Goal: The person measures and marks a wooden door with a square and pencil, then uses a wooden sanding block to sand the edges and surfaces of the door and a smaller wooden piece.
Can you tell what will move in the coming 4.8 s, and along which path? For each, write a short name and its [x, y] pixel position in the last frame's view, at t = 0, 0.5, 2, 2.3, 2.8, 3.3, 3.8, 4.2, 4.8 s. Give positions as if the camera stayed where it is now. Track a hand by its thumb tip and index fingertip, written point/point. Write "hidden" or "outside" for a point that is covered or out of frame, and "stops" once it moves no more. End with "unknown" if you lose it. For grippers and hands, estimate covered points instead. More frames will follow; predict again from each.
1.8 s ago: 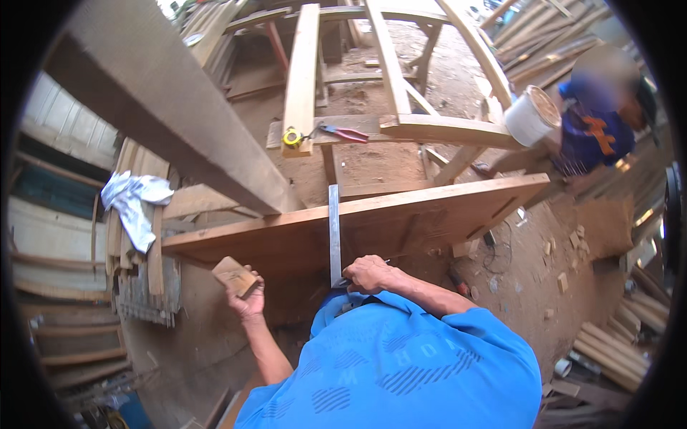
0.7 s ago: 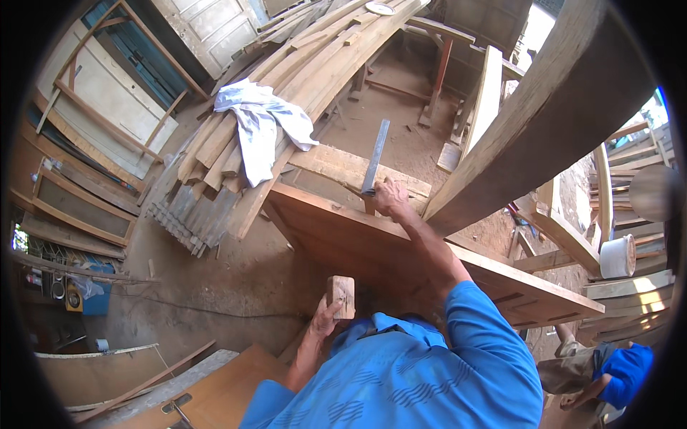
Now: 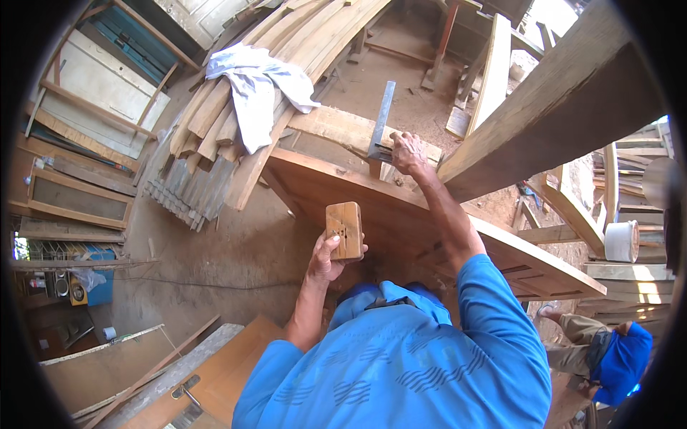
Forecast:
metal try square: [380, 127] [378, 146] stops
small wooden block: [343, 231] [352, 235] [496, 267] [507, 271] [497, 313] [507, 325] [505, 323] [494, 331] [500, 330]
wooden panel door: [413, 231] [413, 231] [413, 231] [489, 249] [484, 292] [482, 299] [483, 299] [501, 310] [495, 308]
left hand: [336, 239]/[351, 225] [349, 242]/[353, 224] [475, 259]/[483, 235] [463, 233]/[468, 218] [444, 289]/[454, 275] [438, 296]/[453, 280] [438, 300]/[456, 282] [475, 336]/[506, 329] [488, 301]/[496, 291]
right hand: [397, 150]/[393, 139] [396, 156]/[393, 140] [509, 266]/[495, 255] [520, 276]/[511, 262] [507, 321]/[508, 310] [516, 331]/[518, 324] [516, 328]/[516, 318] [502, 335]/[502, 323] [511, 329]/[514, 338]

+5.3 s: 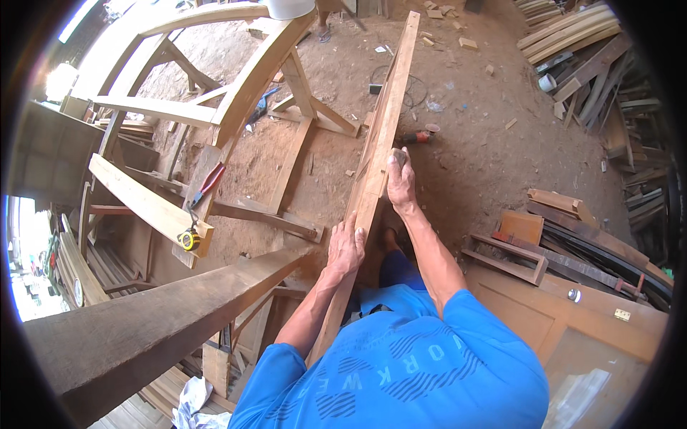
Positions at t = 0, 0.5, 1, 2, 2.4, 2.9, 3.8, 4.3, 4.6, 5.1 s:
small wooden block: [396, 166] [349, 245] [337, 188] [356, 169] [317, 260] [320, 286] [315, 287] [311, 255] stops
red-handled pliers: [207, 184] [207, 184] [207, 184] [207, 184] [207, 184] [207, 184] [251, 212] [352, 265] [347, 273] [343, 281]
wooden panel door: [366, 202] [367, 198] [367, 198] [364, 199] [350, 213] [329, 275] stops
left hand: [360, 231]/[351, 212] [356, 279]/[360, 207] [336, 195]/[332, 176] [355, 171]/[350, 155] [307, 260]/[316, 246] [312, 291]/[314, 274] [304, 292]/[317, 280] [301, 260]/[313, 242] [305, 259]/[309, 235] [302, 263]/[305, 237]
right hand: [390, 158]/[403, 148] [345, 263]/[353, 238] [375, 210]/[385, 195] [365, 220]/[372, 209] [338, 229]/[339, 223] [245, 205]/[238, 197] [264, 218]/[265, 220] [383, 281]/[375, 278] [382, 287]/[377, 284] [376, 288]/[373, 286]

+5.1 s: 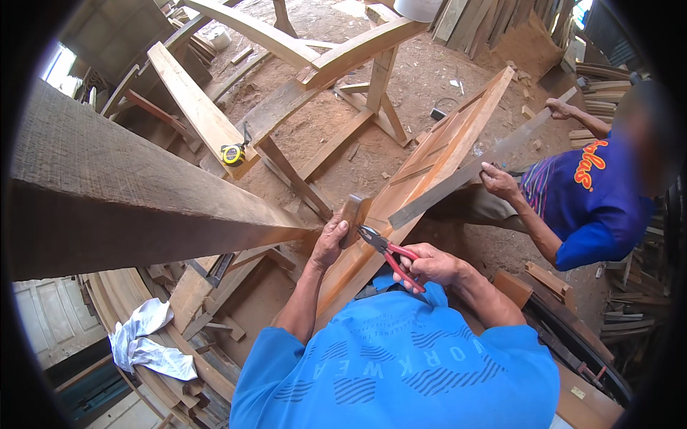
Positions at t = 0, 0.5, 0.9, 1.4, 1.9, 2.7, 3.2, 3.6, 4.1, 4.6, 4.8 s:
small wooden block: [353, 220] [330, 223] [298, 238] [302, 246] [304, 250] [306, 243] [310, 245] [306, 246] [334, 283] [340, 291] [334, 292]
red-handled pliers: [389, 251] [368, 259] [396, 231] [359, 277] [353, 287] [351, 286] [349, 291] [344, 295] [352, 249] [348, 251] [337, 247]
left hand: [346, 223]/[353, 204] [321, 228]/[327, 204] [287, 247]/[298, 223] [287, 254]/[301, 230] [294, 264]/[305, 228] [293, 257]/[304, 224] [297, 260]/[304, 224] [291, 259]/[300, 228] [313, 293]/[332, 260] [320, 295]/[337, 271] [322, 298]/[311, 282]
right hand: [410, 272]/[408, 268] [397, 280]/[388, 274] [419, 263]/[406, 256] [394, 295]/[385, 292] [387, 296]/[372, 295] [383, 300]/[371, 293] [383, 306]/[377, 300] [381, 313]/[365, 311] [352, 277]/[348, 264] [350, 276]/[344, 264] [337, 279]/[342, 269]

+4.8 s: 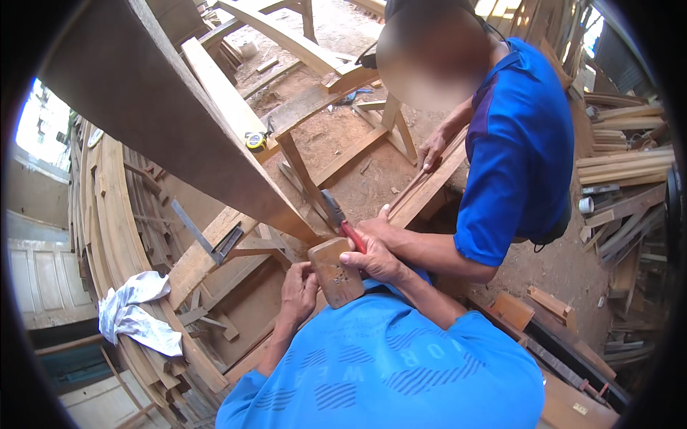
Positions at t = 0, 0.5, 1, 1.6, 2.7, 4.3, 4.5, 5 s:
small wooden block: [336, 272] [350, 312] [358, 321] [354, 317] [360, 315] [344, 320] stops
red-handled pliers: [343, 223] [345, 268] [354, 283] [353, 279] [355, 273] [342, 291] stops
wooden panel door: [376, 236] [359, 253] [367, 253] [370, 255] [336, 281] [395, 243] stops
left hand: [323, 281]/[314, 267] [330, 308]/[295, 284] [323, 311]/[303, 292] [337, 303]/[329, 293] [347, 294]/[339, 291] [346, 309]/[331, 277] [352, 306]/[340, 278] [358, 319]/[359, 306]
right hand: [341, 258]/[346, 251] [358, 312]/[359, 292] [370, 325]/[374, 304] [365, 322]/[370, 301] [364, 314]/[355, 290] [358, 325]/[363, 306] [361, 328]/[364, 308] [360, 327]/[349, 302]

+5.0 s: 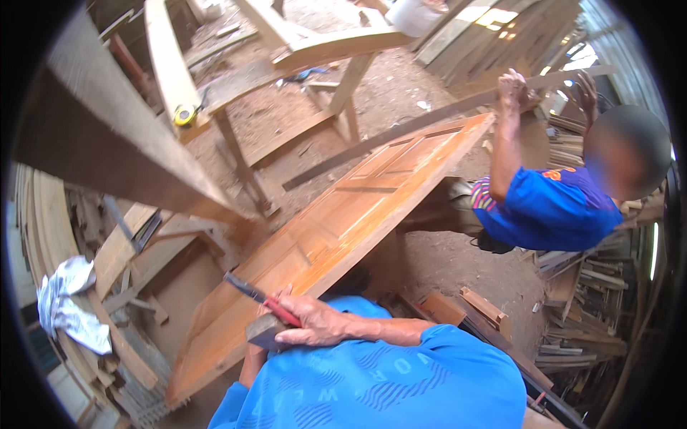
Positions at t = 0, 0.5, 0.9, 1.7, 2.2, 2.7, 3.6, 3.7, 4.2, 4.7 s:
small wooden block: [265, 331] [268, 314] [282, 295] [284, 259] [269, 241] [266, 218] [280, 222] [281, 219] [275, 216] [281, 248]
red-handled pliers: [265, 301] [273, 282] [297, 251] [315, 229] [321, 237] [328, 267] [318, 270] [321, 272] [332, 268] [313, 247]
wooden panel door: [327, 238] [362, 218] [382, 213] [423, 217] stops
left hand: [281, 321]/[282, 306] [280, 308]/[285, 300] [289, 299]/[293, 288] [287, 268]/[287, 245] [272, 251]/[264, 225] [274, 233]/[258, 206] [279, 239]/[274, 208] [277, 238]/[274, 208] [274, 234]/[274, 210] [267, 253]/[285, 236]
right hand: [281, 338]/[270, 310] [278, 320]/[276, 299] [288, 293]/[293, 279] [298, 255]/[301, 246] [310, 259]/[311, 255] [336, 290]/[331, 289] [323, 280]/[313, 290] [322, 275]/[312, 289] [331, 273]/[310, 265] [303, 256]/[305, 254]

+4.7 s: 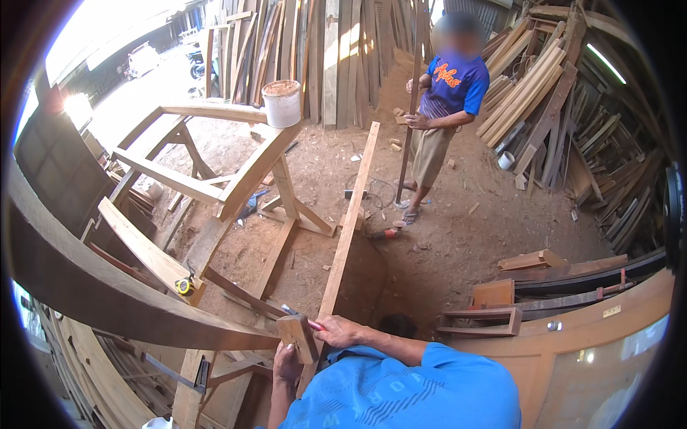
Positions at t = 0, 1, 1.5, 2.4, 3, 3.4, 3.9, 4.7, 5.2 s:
small wooden block: [298, 338] [313, 313] [306, 313] [311, 311] [346, 277] [363, 292] [356, 285] [300, 341] [352, 284]
red-handled pliers: [310, 323] [291, 361] [193, 377] [179, 398] [186, 411] stops
wooden panel door: [346, 257] [346, 257] [346, 257] [346, 257] [319, 305] [323, 296] [323, 301] [324, 295] [327, 285]
left hand: [290, 346]/[297, 329] [285, 346]/[275, 334] [201, 366]/[196, 353] [184, 401]/[170, 395] [318, 361]/[300, 339] [312, 357]/[299, 334] [322, 355]/[300, 329] [278, 323]/[298, 321] [323, 347]/[305, 330]
right hand: [316, 334]/[319, 333] [317, 311]/[307, 310] [311, 311]/[300, 312] [313, 310]/[304, 311] [348, 287]/[334, 271] [380, 283]/[359, 280] [361, 276]/[349, 273] [308, 375]/[304, 322] [347, 283]/[346, 278]

